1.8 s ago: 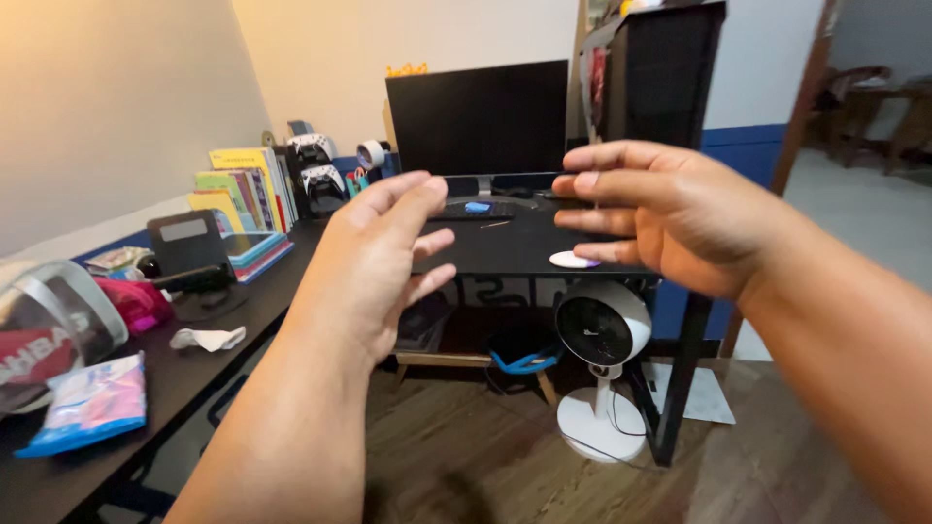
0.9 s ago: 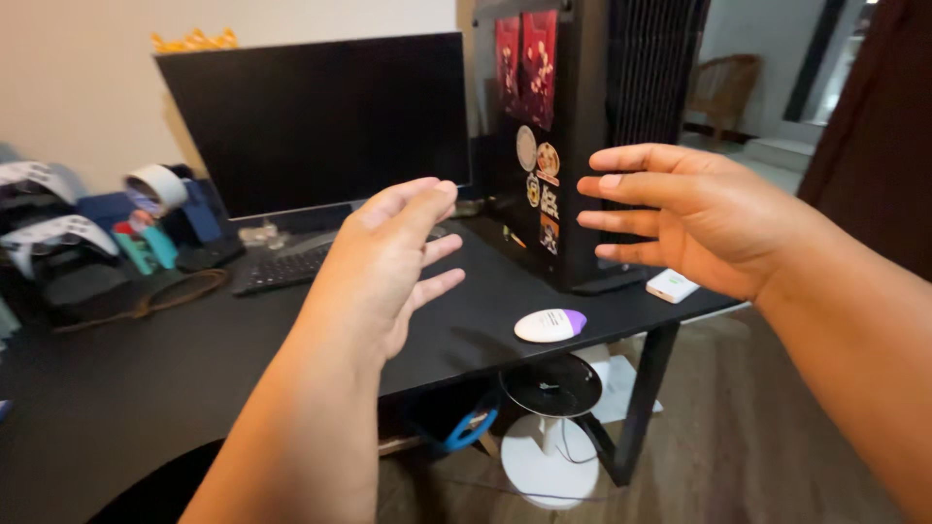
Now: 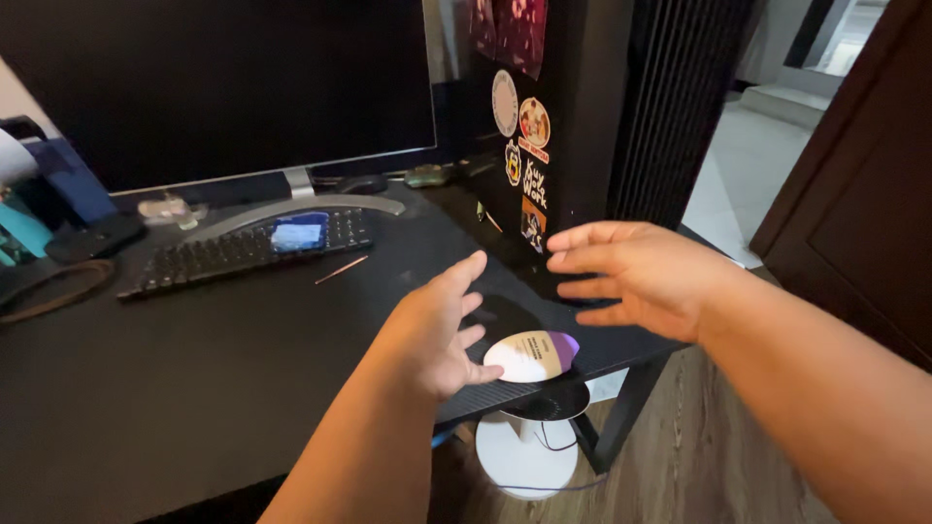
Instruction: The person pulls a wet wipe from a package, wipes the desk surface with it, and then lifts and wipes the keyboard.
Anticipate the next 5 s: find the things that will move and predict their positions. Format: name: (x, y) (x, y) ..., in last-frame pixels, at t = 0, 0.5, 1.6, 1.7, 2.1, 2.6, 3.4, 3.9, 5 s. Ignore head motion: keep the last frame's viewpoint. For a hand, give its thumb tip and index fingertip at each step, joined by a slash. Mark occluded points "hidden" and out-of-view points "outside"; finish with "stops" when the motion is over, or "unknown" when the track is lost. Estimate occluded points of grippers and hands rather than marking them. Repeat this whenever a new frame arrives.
white oval bottle with purple cap: (530, 355) (539, 355) (573, 176) (585, 189) (586, 179) (572, 182) (573, 138) (399, 100) (106, 232)
white remote control with green buttons: (698, 287) (698, 287) (698, 287) (698, 287) (698, 287) (740, 261) (747, 244) (633, 95) (4, 209)
left hand: (478, 258)/(464, 274) (507, 296)/(491, 332) (527, 156)/(535, 163) (559, 178)/(567, 184) (569, 179)/(585, 182) (554, 188)/(575, 194) (515, 134)/(542, 149) (343, 56)/(366, 63) (16, 199)/(108, 188)
right hand: (561, 251)/(553, 248) (548, 361)/(554, 332) (627, 175)/(585, 173) (665, 210)/(616, 196) (659, 300)/(676, 285) (672, 306)/(692, 308) (736, 196)/(718, 195) outside (210, 25)/(210, 93)

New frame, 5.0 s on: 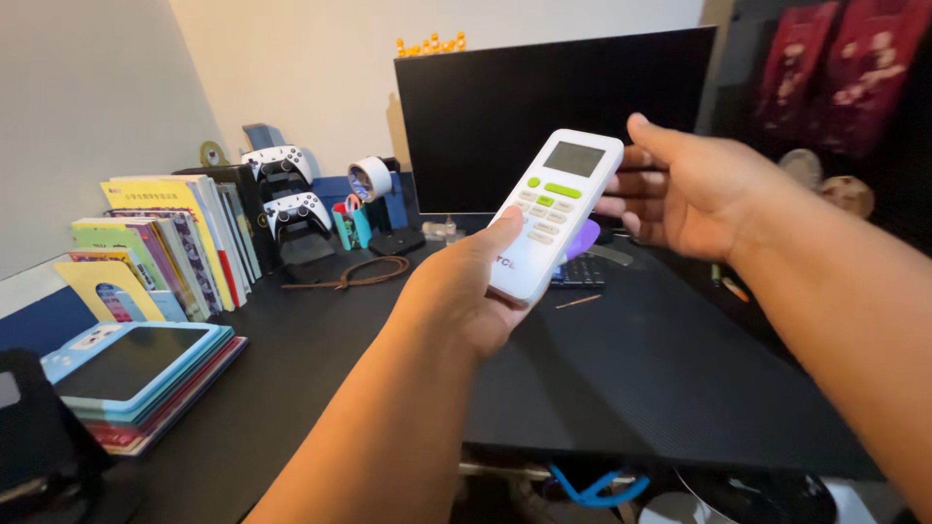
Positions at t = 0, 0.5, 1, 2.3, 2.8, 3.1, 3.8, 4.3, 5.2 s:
white oval bottle with purple cap: (581, 239) (552, 232) (541, 246) (545, 243) (547, 249) (549, 248) (553, 247) (519, 242) hidden
white remote control with green buttons: (552, 215) (528, 202) (526, 214) (530, 212) (533, 215) (535, 212) (537, 211) (502, 223) (356, 275)
small blue zip pouch: (550, 278) (550, 278) (550, 278) (562, 278) (549, 324) (562, 342) (565, 333) (519, 263) (313, 251)
thin copper-colored stick: (578, 301) (578, 301) (578, 301) (578, 301) hidden hidden hidden (529, 280) hidden
left hand: (508, 211)/(529, 212) (506, 215)/(520, 223) (503, 230)/(510, 242) (507, 228)/(513, 243) (509, 234)/(517, 249) (513, 232)/(521, 246) (515, 232)/(523, 245) (477, 233)/(485, 241) (323, 278)/(332, 282)
right hand: (636, 119)/(619, 161) (559, 203)/(554, 215) (536, 301)/(534, 302) (574, 301)/(574, 289) (564, 320)/(573, 315) (579, 345)/(575, 331) (575, 332)/(575, 338) (518, 237)/(501, 251) (364, 220)/(331, 263)

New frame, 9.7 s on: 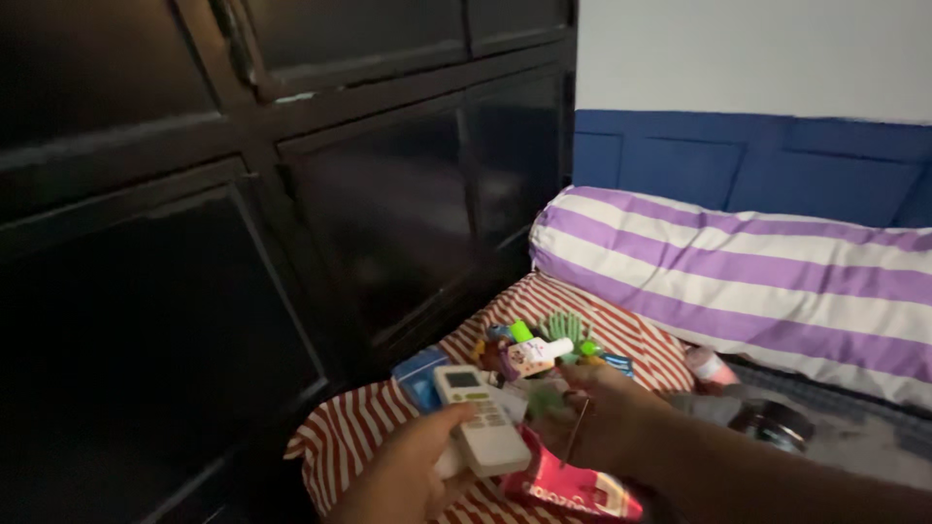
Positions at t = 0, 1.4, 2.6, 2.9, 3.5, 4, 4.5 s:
small blue zip pouch: (424, 378) (361, 470) hidden hidden hidden hidden hidden
left hand: (471, 406)/(472, 420) (627, 261)/(633, 259) unknown
right hand: (559, 351)/(540, 368) (796, 309)/(749, 328) unknown

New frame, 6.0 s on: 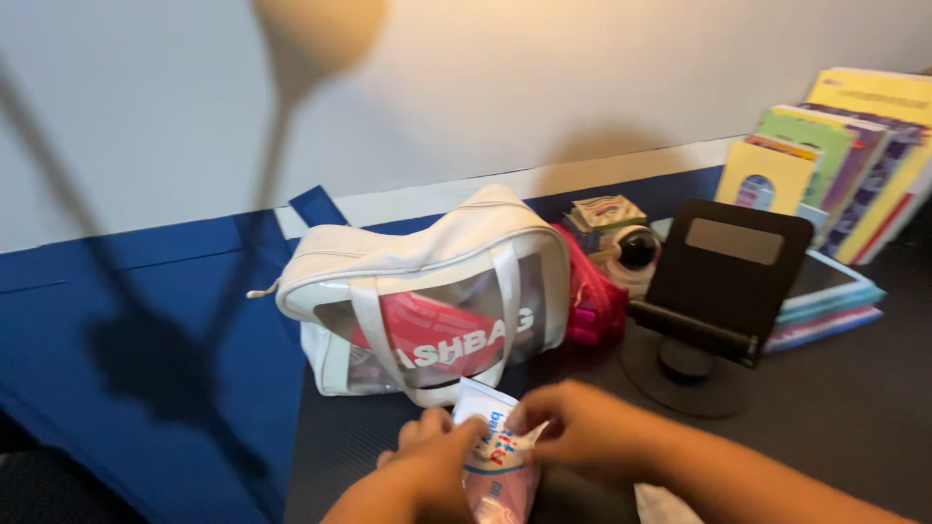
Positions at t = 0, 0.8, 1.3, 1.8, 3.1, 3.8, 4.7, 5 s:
pink and blue wet wipe package: (495, 454) (500, 461) (504, 510) (508, 492) (489, 487) (490, 482) (520, 510) (518, 507)
left hand: (478, 509)/(484, 435) (497, 464)/(496, 449) (516, 472)/(489, 423) (498, 519)/(486, 457) (510, 501)/(494, 454) (508, 465)/(487, 438) (501, 424)/(491, 403) (491, 434)/(486, 410)
right hand: (520, 459)/(509, 441) (511, 504)/(502, 469) (513, 461)/(519, 457) (513, 431)/(526, 438) (505, 437)/(515, 451) (506, 439)/(508, 444) (526, 433)/(537, 412) (558, 419)/(565, 437)

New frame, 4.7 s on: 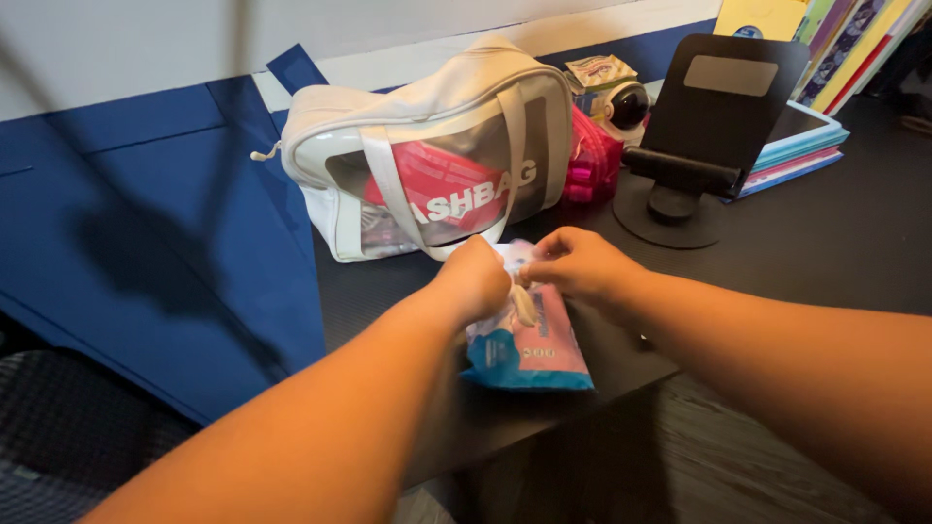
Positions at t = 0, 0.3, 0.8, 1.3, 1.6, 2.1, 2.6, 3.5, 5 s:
pink and blue wet wipe package: (524, 327) (524, 321) (527, 324) (530, 321) (527, 325) (525, 327) (519, 350) stops
white wet wipe: (523, 304) (523, 304) (523, 304) (532, 286) (538, 281) (554, 245) (589, 223) (521, 304) (793, 258)
crumpled white wipe: (664, 325) (664, 325) (664, 325) (664, 325) (664, 325) (664, 325) (664, 325) (607, 251) hidden
left hand: (499, 275)/(489, 259) (492, 280)/(486, 261) (526, 285)/(516, 293) (544, 304)/(516, 244) (537, 314)/(517, 240) (524, 335)/(513, 257) (606, 213)/(601, 181) (542, 247)/(529, 224) (771, 197)/(780, 208)
right hand: (526, 273)/(534, 258) (553, 261)/(559, 276) (560, 300)/(559, 305) (522, 274)/(542, 302) (540, 263)/(535, 271) (593, 187)/(574, 191) (626, 108)/(608, 125) (613, 247)/(621, 234) (883, 217)/(870, 207)

